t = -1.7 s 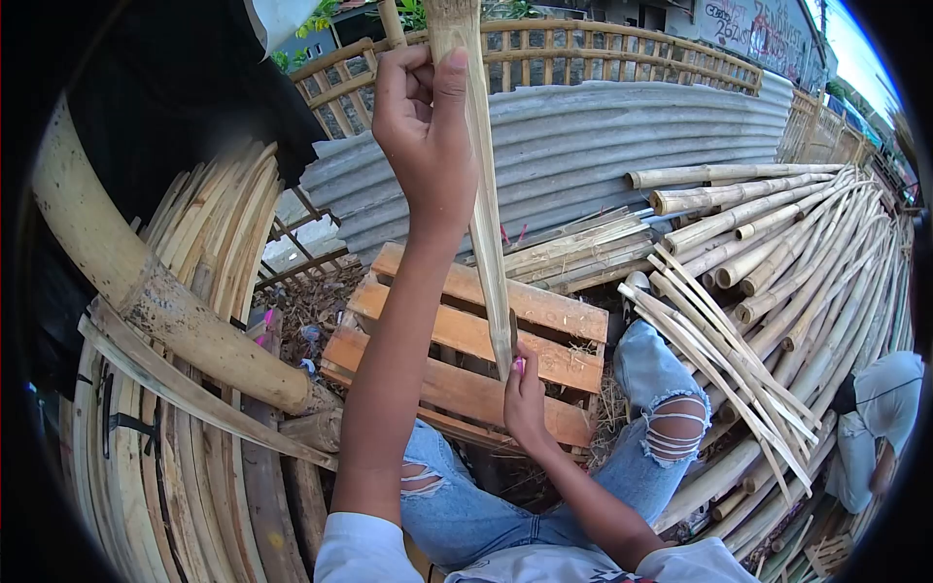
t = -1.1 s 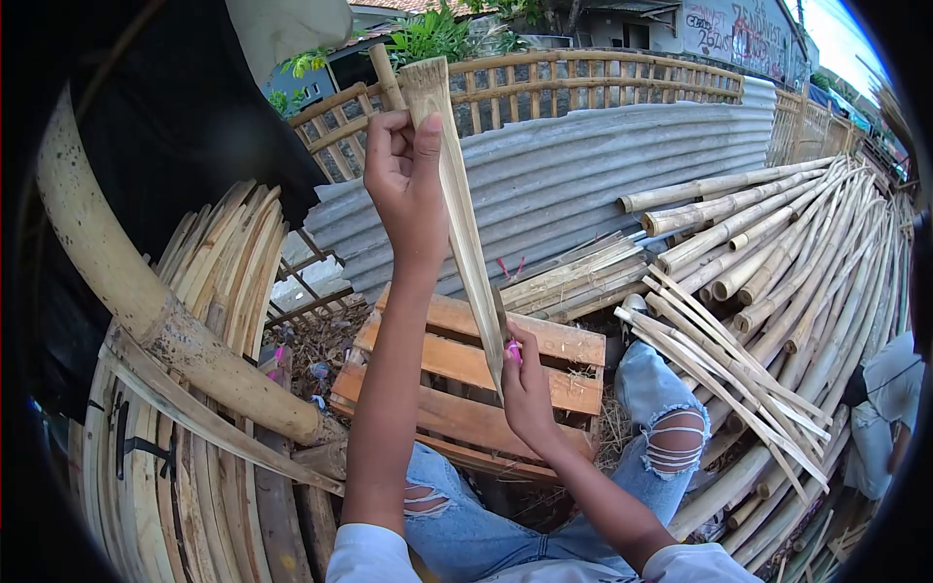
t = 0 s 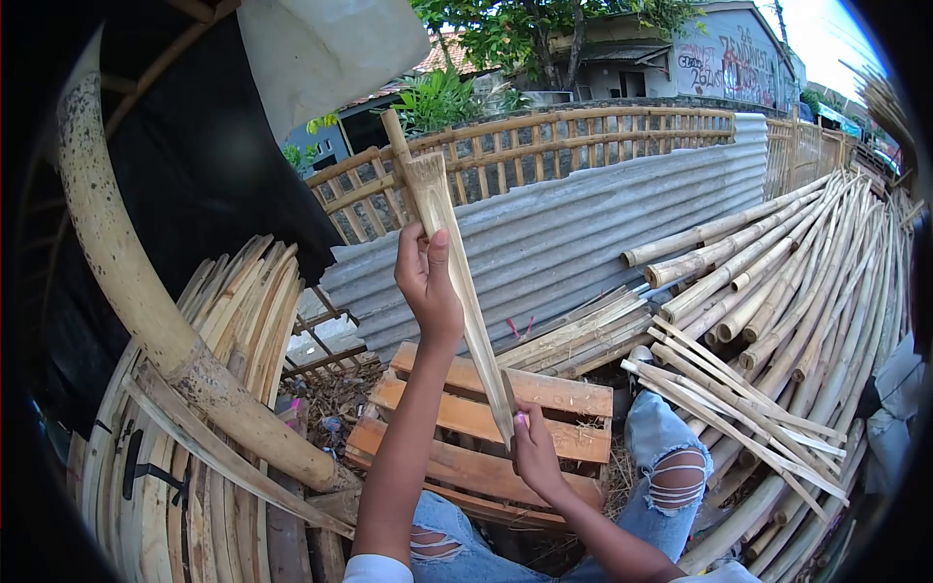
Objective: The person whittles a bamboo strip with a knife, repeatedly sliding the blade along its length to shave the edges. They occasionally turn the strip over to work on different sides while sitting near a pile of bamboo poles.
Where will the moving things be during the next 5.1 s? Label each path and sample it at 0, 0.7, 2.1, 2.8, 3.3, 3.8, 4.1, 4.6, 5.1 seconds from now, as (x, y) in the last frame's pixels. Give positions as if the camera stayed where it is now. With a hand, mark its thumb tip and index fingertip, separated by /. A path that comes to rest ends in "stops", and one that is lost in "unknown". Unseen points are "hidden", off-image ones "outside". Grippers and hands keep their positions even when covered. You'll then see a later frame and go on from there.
flat split bamboo strip: (466, 299) (503, 297) (510, 296) (461, 294) (455, 307) (454, 303) (451, 302) (462, 303) (460, 301)
knife with pink handle: (515, 405) (529, 210) (543, 358) (516, 416) (515, 429) (516, 409) stops
left hand: (438, 231)/(440, 224) (487, 228)/(488, 232) (510, 283)/(482, 233) (460, 324)/(486, 334) (455, 338)/(481, 343) (461, 339)/(487, 352) (452, 342)/(489, 355) (465, 341)/(493, 350) (461, 333)/(488, 340)
right hand: (516, 420)/(514, 406) (549, 228)/(537, 201) (552, 379)/(546, 359) (518, 429)/(517, 414) (515, 444)/(517, 427) (520, 428)/(518, 413) (522, 432)/(524, 409) (519, 436)/(523, 411) (514, 435)/(516, 417)

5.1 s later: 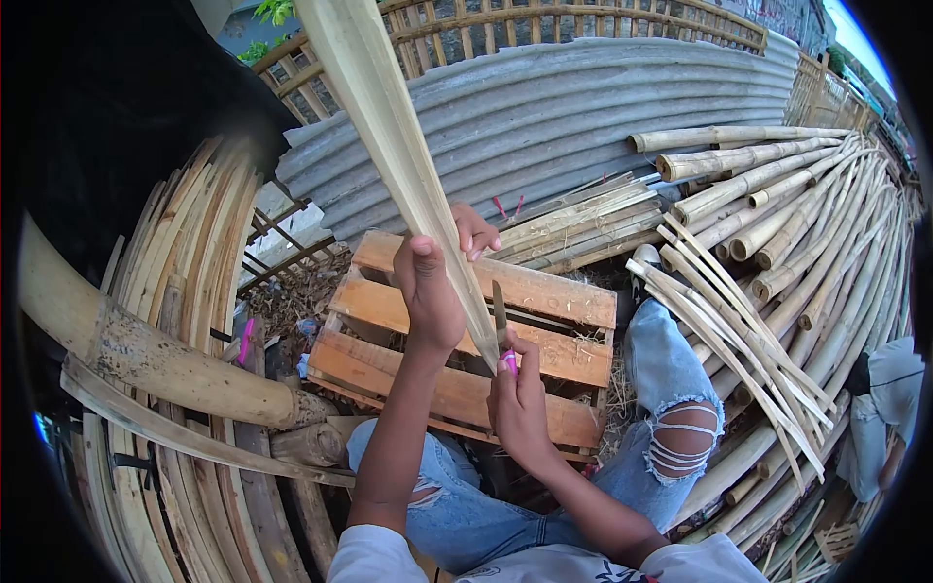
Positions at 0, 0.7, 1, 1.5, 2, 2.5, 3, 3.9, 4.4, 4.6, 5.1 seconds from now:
flat split bamboo strip: (413, 182) (351, 195) (335, 198) (364, 208) (385, 169) (413, 176) (414, 173) (418, 169) (375, 182) (421, 192) (530, 221)
knife with pink handle: (503, 334) (500, 385) (501, 380) (506, 350) (512, 346) (519, 340) (515, 339) (554, 306) (571, 273) (578, 192) (611, 3)
left hand: (411, 245)/(464, 247) (328, 238)/(403, 251) (312, 236)/(384, 241) (383, 243)/(408, 215) (440, 251)/(434, 271) (459, 242)/(455, 265) (458, 282)/(459, 298) (436, 216)/(437, 166) outside outside outside
right hand: (503, 368)/(505, 340) (495, 387)/(497, 368) (500, 386)/(498, 370) (508, 369)/(509, 350) (509, 367)/(513, 343) (516, 363)/(522, 336) (512, 360)/(519, 332) (549, 334)/(557, 300) (571, 303)/(576, 268) (608, 232)/(588, 189) (639, 7)/outside

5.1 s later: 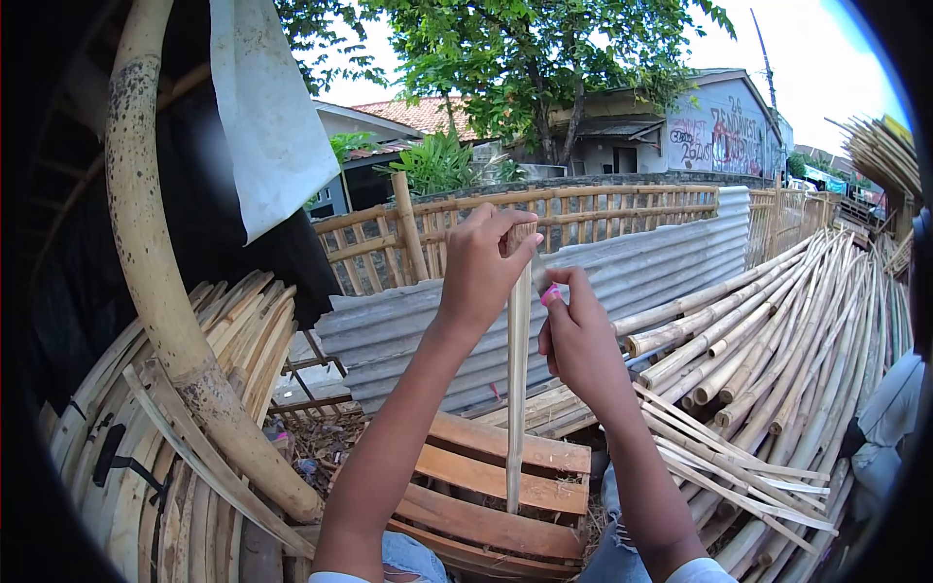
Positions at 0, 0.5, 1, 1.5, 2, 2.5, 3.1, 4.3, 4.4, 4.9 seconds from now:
flat split bamboo strip: (518, 364) (510, 368) (501, 368) (502, 370) (509, 365) (505, 367) (484, 370) (502, 366) (505, 363) (504, 329)
knife with pink handle: (545, 286) (535, 286) (525, 324) (522, 317) (532, 290) (526, 288) (502, 365) (522, 324) (526, 304) (521, 295)
left hand: (535, 241)/(531, 218) (528, 243)/(521, 218) (515, 246)/(512, 223) (511, 245)/(510, 219) (518, 240)/(513, 218) (516, 238)/(508, 216) (496, 243)/(491, 223) (510, 244)/(504, 222) (515, 243)/(508, 223) (510, 236)/(503, 220)
right hand: (551, 290)/(544, 280) (538, 305)/(536, 298) (527, 321)/(526, 310) (530, 320)/(526, 309) (535, 293)/(532, 284) (531, 300)/(530, 289) (503, 366)/(505, 356) (526, 337)/(531, 317) (526, 330)/(530, 309) (515, 337)/(526, 315)

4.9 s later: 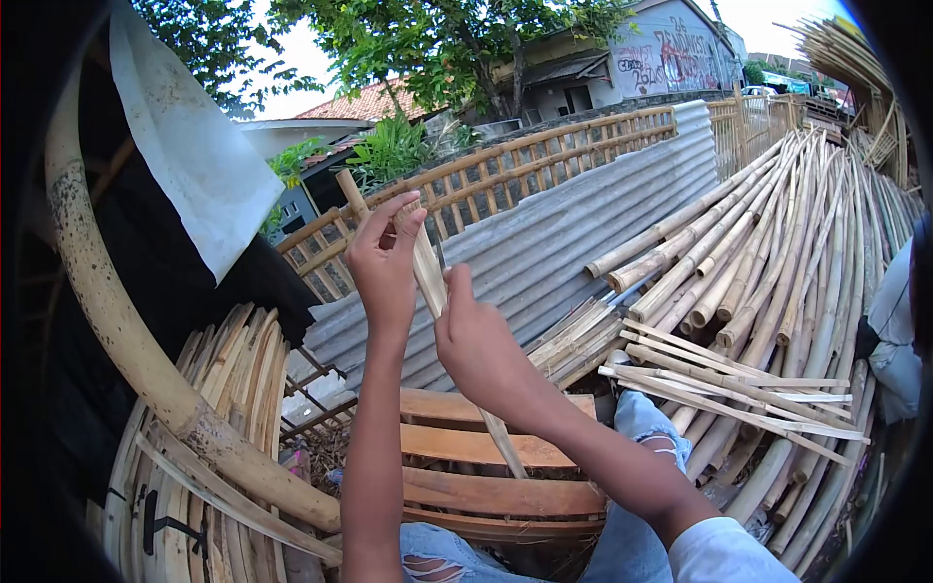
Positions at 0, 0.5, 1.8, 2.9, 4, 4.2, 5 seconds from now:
flat split bamboo strip: (439, 306) (446, 313) (465, 342) (458, 356) (455, 356) (456, 355) (447, 355)
knife with pink handle: (443, 270) (455, 281) (461, 242) (462, 287) (464, 290) (464, 290) (443, 273)
left hand: (419, 212)/(411, 199) (427, 213)/(421, 194) (443, 207)/(434, 190) (440, 216)/(431, 200) (435, 210)/(425, 193) (438, 211)/(427, 194) (422, 220)/(416, 200)
right hand: (446, 314)/(454, 288) (455, 319)/(461, 291) (463, 267)/(465, 252) (461, 298)/(466, 279) (466, 285)/(462, 271) (464, 299)/(462, 284) (444, 289)/(444, 275)

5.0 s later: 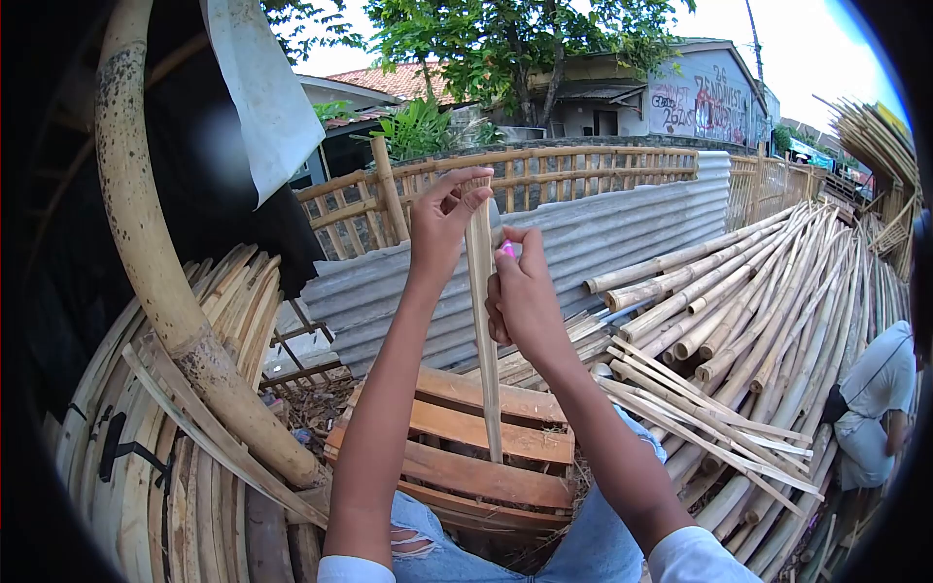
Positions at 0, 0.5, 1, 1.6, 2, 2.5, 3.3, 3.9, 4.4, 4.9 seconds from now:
knife with pink handle: (501, 242) (518, 240) (514, 219) (501, 222) (496, 256) (484, 250) (496, 236) (511, 246) (506, 284) (502, 269)
left hand: (490, 192)/(487, 174) (517, 185)/(511, 167) (506, 185)/(500, 165) (492, 189)/(487, 173) (490, 189)/(483, 172) (470, 194)/(465, 176) (491, 186)/(476, 176) (506, 187)/(491, 177) (505, 184)/(493, 173) (488, 188)/(478, 173)
right hand: (501, 256)/(500, 245) (519, 252)/(516, 242) (516, 231)/(511, 220) (503, 235)/(501, 219) (491, 266)/(495, 248) (482, 278)/(485, 267) (496, 252)/(494, 241) (507, 256)/(508, 239) (500, 292)/(501, 282) (503, 275)/(499, 265)

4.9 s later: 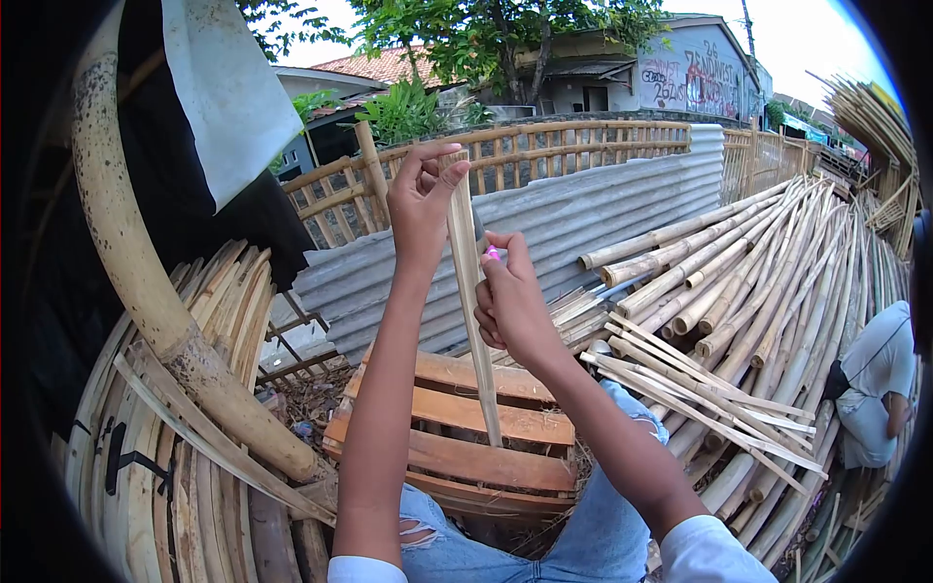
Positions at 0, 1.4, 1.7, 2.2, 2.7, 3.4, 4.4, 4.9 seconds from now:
flat split bamboo strip: (472, 299) (458, 301) (439, 304) (452, 294) (493, 284) (480, 292) (494, 273) (473, 279)
knife with pink handle: (487, 248) (477, 220) (485, 357) (503, 288) (522, 221) (501, 235) (507, 245) (488, 238)
left hand: (468, 163)/(457, 148) (450, 163)/(442, 152) (426, 170)/(416, 155) (446, 169)/(431, 155) (505, 157)/(487, 151) (478, 154)/(468, 153) (449, 146)/(475, 145) (437, 152)/(457, 155)
right hand: (488, 254)/(484, 243) (479, 234)/(470, 228) (486, 361)/(480, 356) (517, 303)/(509, 285) (529, 229)/(525, 213) (508, 245)/(504, 229) (515, 255)/(510, 239) (498, 261)/(495, 238)

